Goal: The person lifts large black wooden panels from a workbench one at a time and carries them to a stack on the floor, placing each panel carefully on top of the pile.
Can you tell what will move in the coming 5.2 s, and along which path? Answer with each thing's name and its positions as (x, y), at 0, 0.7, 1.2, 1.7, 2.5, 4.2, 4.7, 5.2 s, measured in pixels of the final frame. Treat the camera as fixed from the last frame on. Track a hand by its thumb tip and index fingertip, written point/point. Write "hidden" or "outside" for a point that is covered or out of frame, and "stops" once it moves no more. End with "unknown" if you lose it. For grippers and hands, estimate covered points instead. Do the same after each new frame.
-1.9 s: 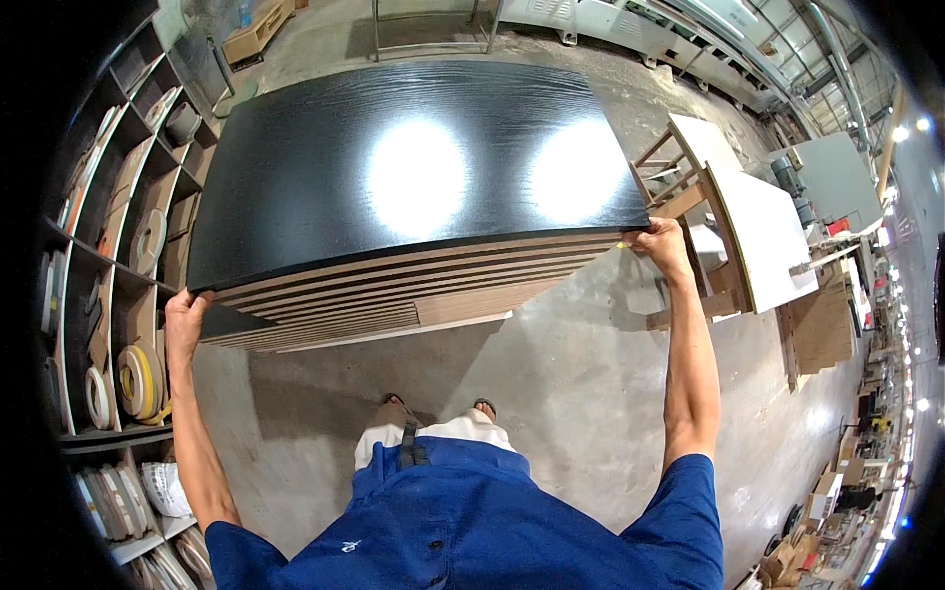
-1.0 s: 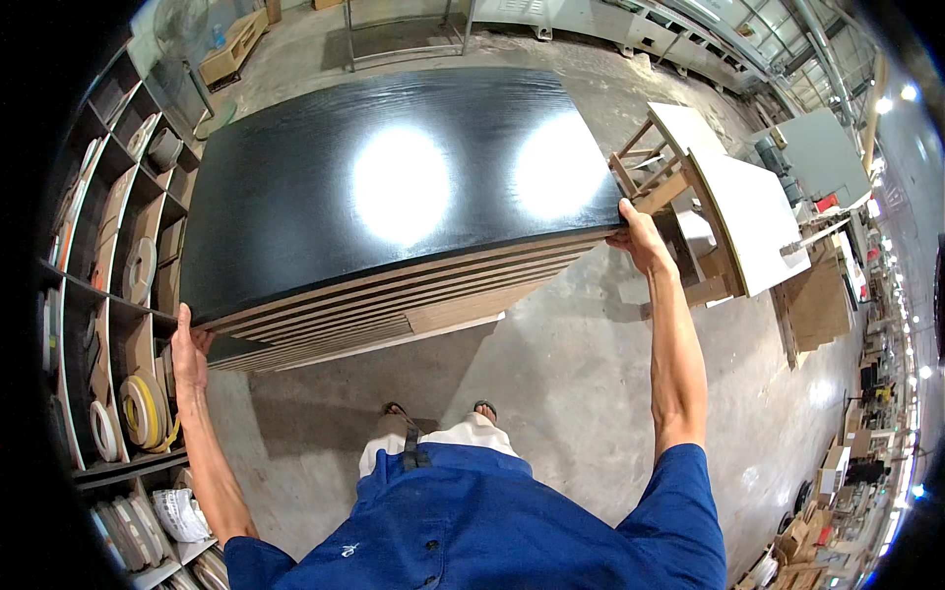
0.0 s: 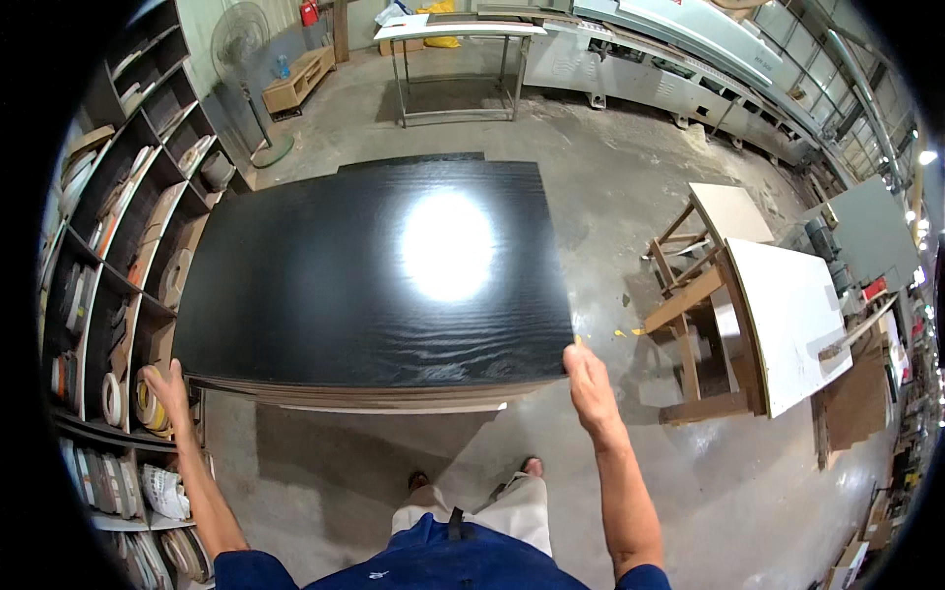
black wood-grain panel: (376, 273) (402, 278) (402, 278) (402, 278) hidden hidden hidden hidden
black wood-grain panel: hidden hidden hidden hidden (560, 3) outside outside outside
left hand: (170, 362)/(143, 366) (415, 414)/(422, 396) (418, 440)/(424, 429) (463, 347)/(423, 389) (467, 70)/(460, 71) outside (418, 12)/(419, 9) (420, 35)/(421, 25)
right hand: (571, 349)/(563, 338) (498, 178)/(516, 195) (503, 191)/(516, 209) (530, 195)/(520, 228) (560, 72)/(560, 79) (534, 5)/(538, 6) (544, 22)/(547, 19) (537, 39)/(545, 33)

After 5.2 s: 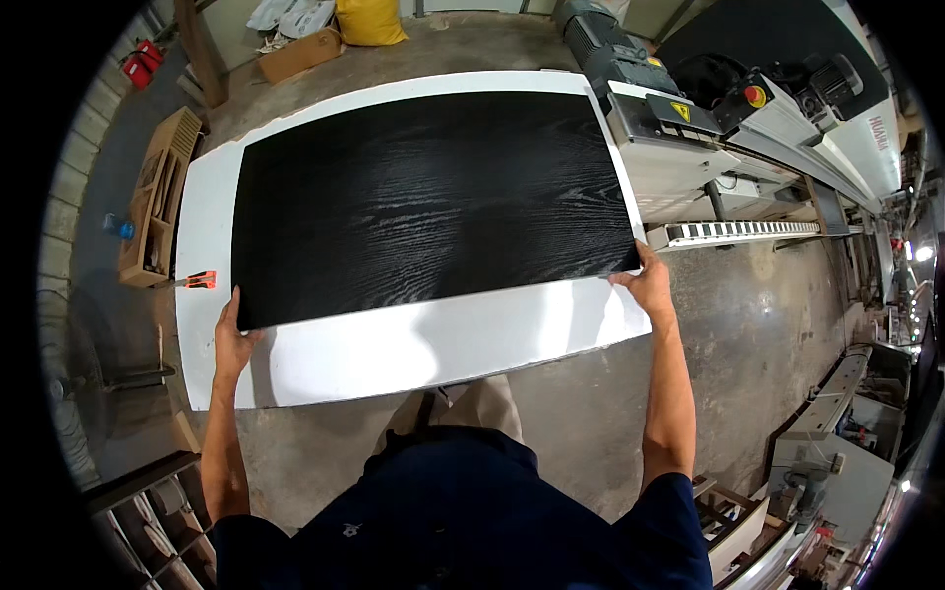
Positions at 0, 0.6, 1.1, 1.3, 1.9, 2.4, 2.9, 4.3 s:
black wood-grain panel: (436, 204) (408, 201) (381, 240) (375, 253) (302, 374) (337, 562) outside outside
left hand: (260, 338)/(239, 285) (264, 321)/(243, 276) (261, 353)/(234, 310) (241, 285)/(245, 299) (252, 410)/(264, 425) (401, 579)/(415, 566) (496, 586)/(499, 572) outside/(507, 583)
right hand: (613, 277)/(638, 239) (639, 255)/(636, 244) (638, 253)/(635, 255) (617, 203)/(613, 213) (324, 247)/(348, 244) (215, 449)/(224, 423) (304, 587)/(297, 570) outside/(352, 589)

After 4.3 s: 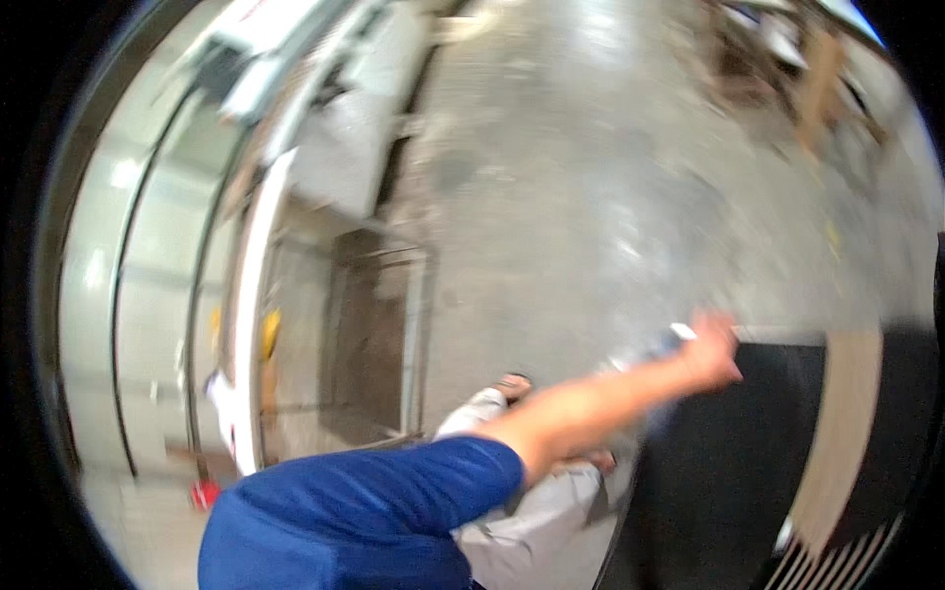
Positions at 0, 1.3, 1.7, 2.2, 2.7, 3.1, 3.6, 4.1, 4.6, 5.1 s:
black wood-grain panel: hidden (239, 216) (241, 226) (221, 261) (211, 268) (239, 274) (241, 282) (239, 282) (257, 300) (288, 323)
left hand: (733, 374)/(720, 340) (292, 245)/(271, 240) (271, 241)/(268, 235) (207, 334)/(206, 313) (192, 340)/(193, 342) (263, 375)/(253, 373) (286, 407)/(260, 403) (281, 406)/(257, 406) (264, 390)/(275, 405) (324, 389)/(374, 395)
right hand: outside (713, 451)/(736, 466) (464, 261)/(475, 263) (302, 139)/(310, 140) (252, 177)/(270, 176) (311, 189)/(305, 175) (319, 193)/(303, 175) (314, 191)/(308, 173) (300, 186)/(316, 179) (271, 244)/(290, 238)

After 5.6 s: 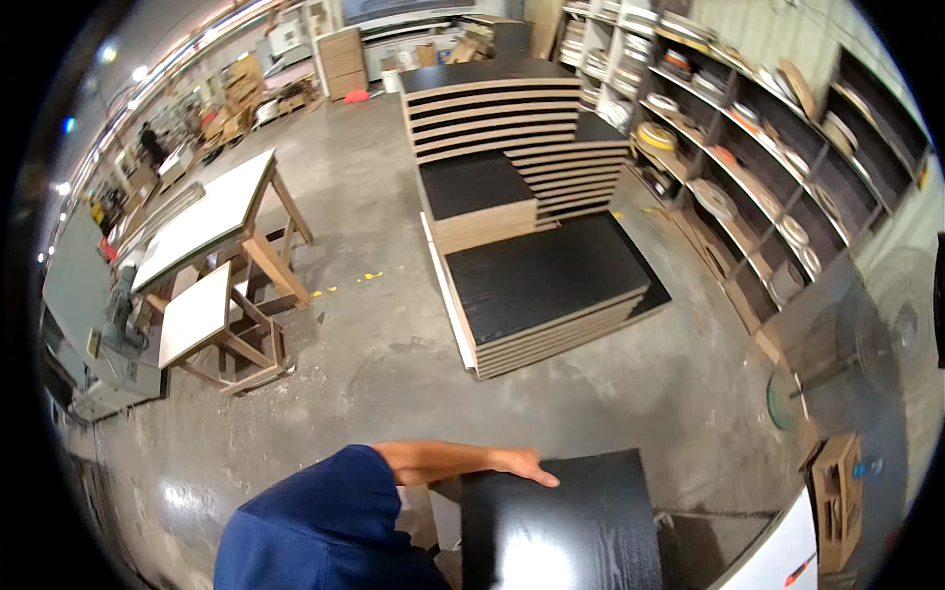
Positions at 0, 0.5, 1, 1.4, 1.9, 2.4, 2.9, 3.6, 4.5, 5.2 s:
black wood-grain panel: (561, 538) (384, 318) (334, 132) (356, 93) (402, 75) (463, 88) (493, 103) (498, 89) (503, 88) (490, 88)
left hand: (552, 482)/(537, 475) (300, 292)/(299, 310) (259, 169)/(257, 187) (299, 104)/(294, 121) (403, 56)/(401, 68) (496, 52)/(494, 63) (539, 64)/(537, 75) (525, 69)/(530, 69) (561, 81)/(568, 81) (563, 80)/(570, 81)
right hand: outside (617, 416)/(621, 431) (490, 122)/(517, 155) (461, 89)/(472, 121) (405, 94)/(420, 127) (367, 118)/(370, 147) (373, 105)/(373, 128) (372, 99)/(370, 104) (387, 100)/(386, 101) (389, 100)/(385, 103)

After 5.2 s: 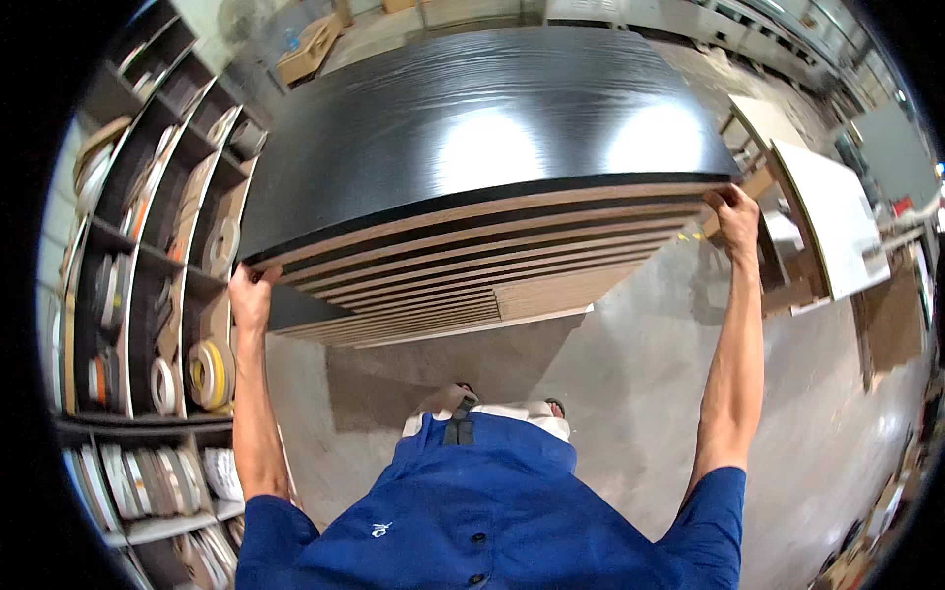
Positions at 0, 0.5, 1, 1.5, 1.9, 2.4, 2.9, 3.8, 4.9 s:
black wood-grain panel: (480, 125) (485, 131) (489, 113) (512, 107) (523, 96) (519, 104) (524, 103) (531, 123) hidden
left hand: (274, 270)/(265, 257) (261, 267)/(257, 262) (255, 263)/(248, 251) (254, 262)/(251, 251) (238, 261)/(236, 247) (242, 268)/(239, 252) (253, 265)/(249, 256) (230, 282)/(236, 279) outside
right hand: (708, 194)/(710, 192) (693, 188)/(696, 180) (691, 179)/(696, 170) (684, 177)/(687, 168) (681, 177)/(686, 173) (679, 180)/(681, 171) (685, 195)/(685, 187) (683, 234)/(682, 221) (639, 75)/(637, 81)

